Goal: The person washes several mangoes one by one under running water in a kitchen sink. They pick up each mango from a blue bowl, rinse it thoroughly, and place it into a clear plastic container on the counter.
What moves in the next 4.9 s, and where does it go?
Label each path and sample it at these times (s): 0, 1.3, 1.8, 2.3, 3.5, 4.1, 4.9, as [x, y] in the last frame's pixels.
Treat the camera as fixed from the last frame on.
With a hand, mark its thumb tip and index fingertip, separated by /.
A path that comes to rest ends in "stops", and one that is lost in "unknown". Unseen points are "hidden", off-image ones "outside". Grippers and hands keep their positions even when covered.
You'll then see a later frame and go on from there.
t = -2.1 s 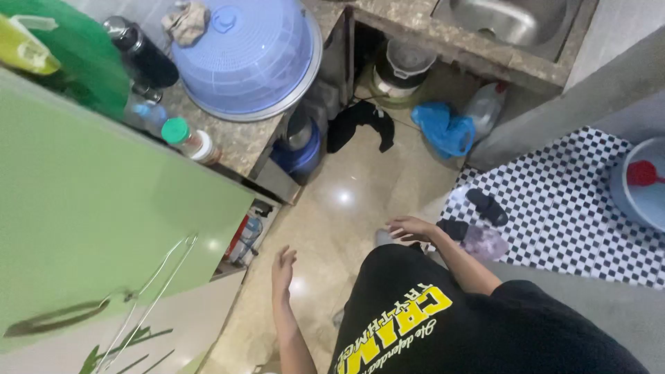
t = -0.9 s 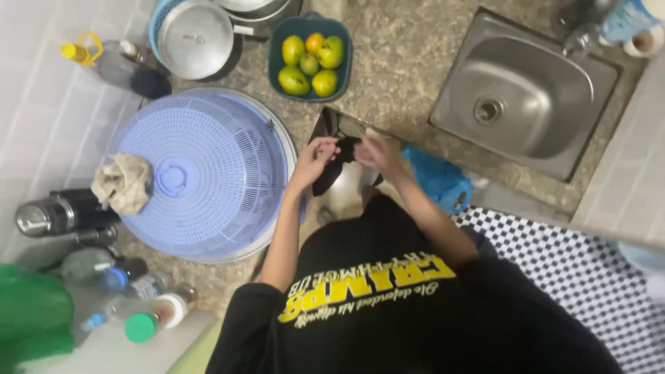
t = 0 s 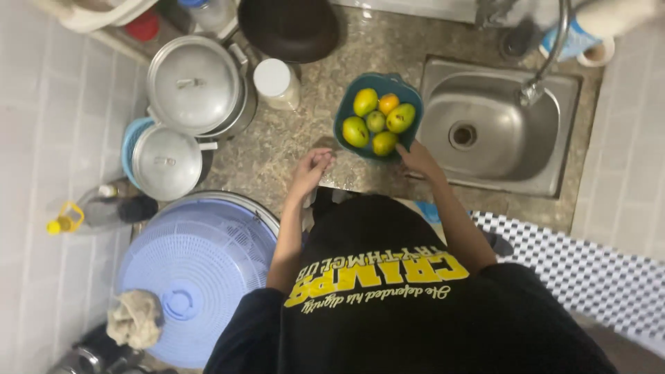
teal plastic bowl: [378, 116] [363, 115] stops
large green mango: [401, 117] [396, 97] [437, 142] [494, 117] [489, 108] [482, 117] [481, 124]
yellow-green mango: [384, 143] hidden [369, 141] stops
small dull green mango: [375, 122] hidden [358, 120] stops
left hand: [326, 155]/[328, 149] [391, 96]/[411, 92] [434, 128]/[448, 138] [509, 120]/[493, 105] [482, 94]/[502, 100] [486, 93]/[502, 95] [487, 110]/[485, 99]
right hand: [396, 143]/[403, 135] [488, 163]/[481, 157] unknown

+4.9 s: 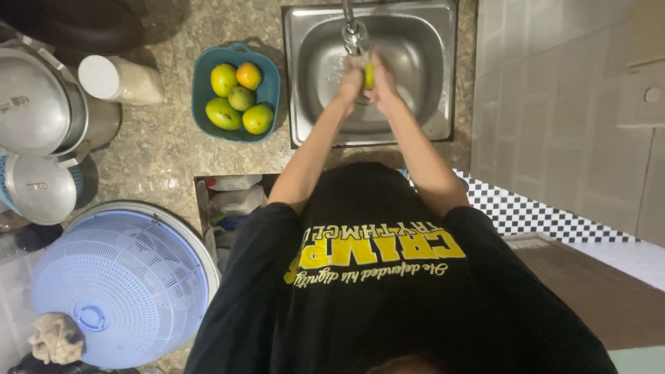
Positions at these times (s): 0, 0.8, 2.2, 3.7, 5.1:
large green mango: [368, 76] [361, 60] [375, 53] [373, 69] [360, 67]
left hand: [359, 63]/[358, 49] [353, 48]/[374, 62] [371, 41]/[367, 38] [376, 52]/[378, 48] [349, 46]/[368, 59]
right hand: [377, 52]/[368, 57] [367, 58]/[365, 53] [386, 33]/[356, 46] [380, 43]/[359, 56] [362, 45]/[363, 40]

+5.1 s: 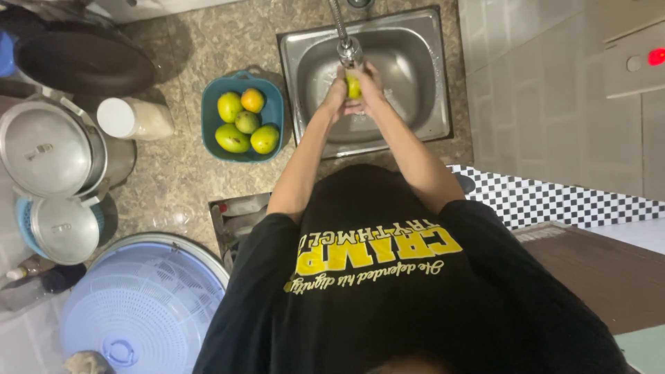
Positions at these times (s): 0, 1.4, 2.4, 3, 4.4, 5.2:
large green mango: [353, 85] [321, 98] [341, 99] [316, 108] [316, 93] [314, 104]
left hand: [341, 67]/[360, 77] [339, 107]/[306, 86] [331, 78]/[347, 83] [330, 117]/[311, 91] [333, 104]/[309, 78] [332, 109]/[305, 97]
right hand: [353, 65]/[353, 60] [401, 56]/[393, 42] [374, 124]/[371, 118] [386, 106]/[371, 95] unknown

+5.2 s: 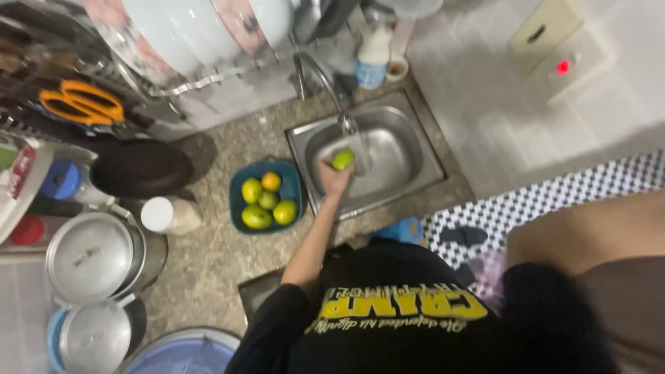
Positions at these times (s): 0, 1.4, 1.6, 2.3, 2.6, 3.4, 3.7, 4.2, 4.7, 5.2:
large green mango: [342, 160] [303, 278] [266, 290] [198, 290] stops
yellow-green mango: [285, 212] [285, 212] [285, 212] [285, 212] [285, 212] [280, 198] [311, 178] [366, 149] [369, 145] [361, 145]
clear plastic container: hidden [284, 268] [255, 278] [209, 266] stops
left hand: [356, 164]/[330, 161] [241, 313]/[235, 309] [221, 333]/[215, 328] [190, 319]/[165, 325] [208, 281]/[200, 273] [291, 233]/[278, 225] [296, 195]/[311, 194] [356, 148]/[354, 143] [360, 139]/[358, 137] [349, 132]/[354, 140]
right hand: [661, 253]/outside [315, 233]/[310, 222] [276, 233]/[273, 229] [269, 250]/[269, 242] [288, 217]/[287, 211] [274, 208]/[285, 187] [320, 174]/[311, 165] [365, 139]/[363, 140] [371, 132]/[365, 132] [356, 131]/[364, 125]

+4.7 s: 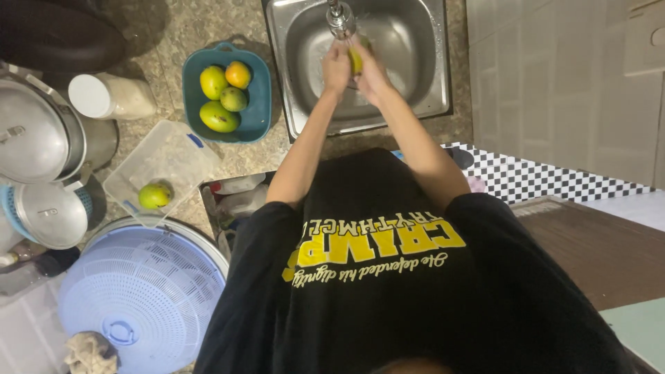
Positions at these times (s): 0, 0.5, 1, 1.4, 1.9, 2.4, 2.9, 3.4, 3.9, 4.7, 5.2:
yellow-green mango: [356, 56] [347, 53] [352, 29] [339, 38] [348, 40] [345, 33] [341, 32] [336, 37] [331, 38] [346, 47] [303, 54]
left hand: [347, 44]/[347, 37] [334, 29]/[341, 41] [350, 15]/[347, 18] [323, 15]/[344, 29] [348, 24]/[345, 16] [329, 17]/[332, 13] [347, 24]/[332, 14] [335, 26]/[333, 19] [314, 19]/[325, 14] [355, 36]/[349, 32] [307, 72]/[292, 38]
right hand: [361, 38]/[356, 35] [342, 32]/[358, 21] [361, 13]/[360, 6] [345, 19]/[345, 20] [349, 6]/[336, 31] [352, 6]/[344, 10] [349, 8]/[336, 21] [347, 12]/[336, 16] [332, 14]/[321, 17] [398, 43]/[397, 25] [388, 66]/[385, 63]

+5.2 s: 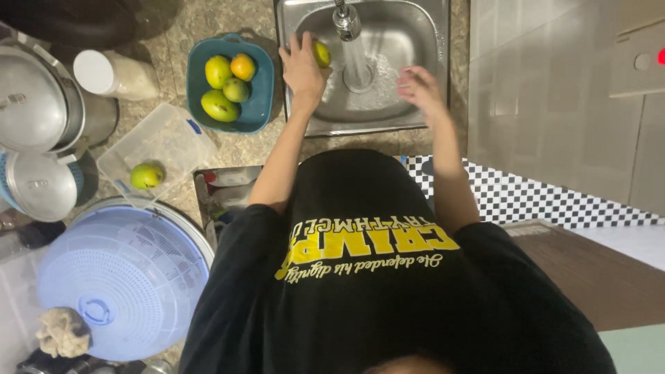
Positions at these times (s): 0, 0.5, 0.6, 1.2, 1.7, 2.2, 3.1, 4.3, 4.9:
yellow-green mango: [320, 54] [322, 88] [307, 90] [193, 142] [171, 158] [164, 144] stops
small dull green mango: [236, 89] [236, 89] [236, 89] [236, 89] [236, 89] [236, 89] [293, 79] [360, 49] [369, 45]
left hand: [323, 71]/[312, 36] [297, 83]/[305, 83] [269, 95]/[277, 90] [178, 187]/[193, 180] [196, 178]/[209, 181] [264, 145]/[269, 145] [305, 86]/[281, 63] [342, 25]/[353, 37] [348, 40]/[368, 72]
right hand: [403, 74]/[400, 70] [316, 92]/[313, 77] [301, 96]/[299, 80] [185, 160]/[164, 140] [165, 171]/[145, 156] [247, 141]/[244, 127] [357, 96]/[351, 94] [370, 38]/[361, 51] [380, 24]/[365, 43]

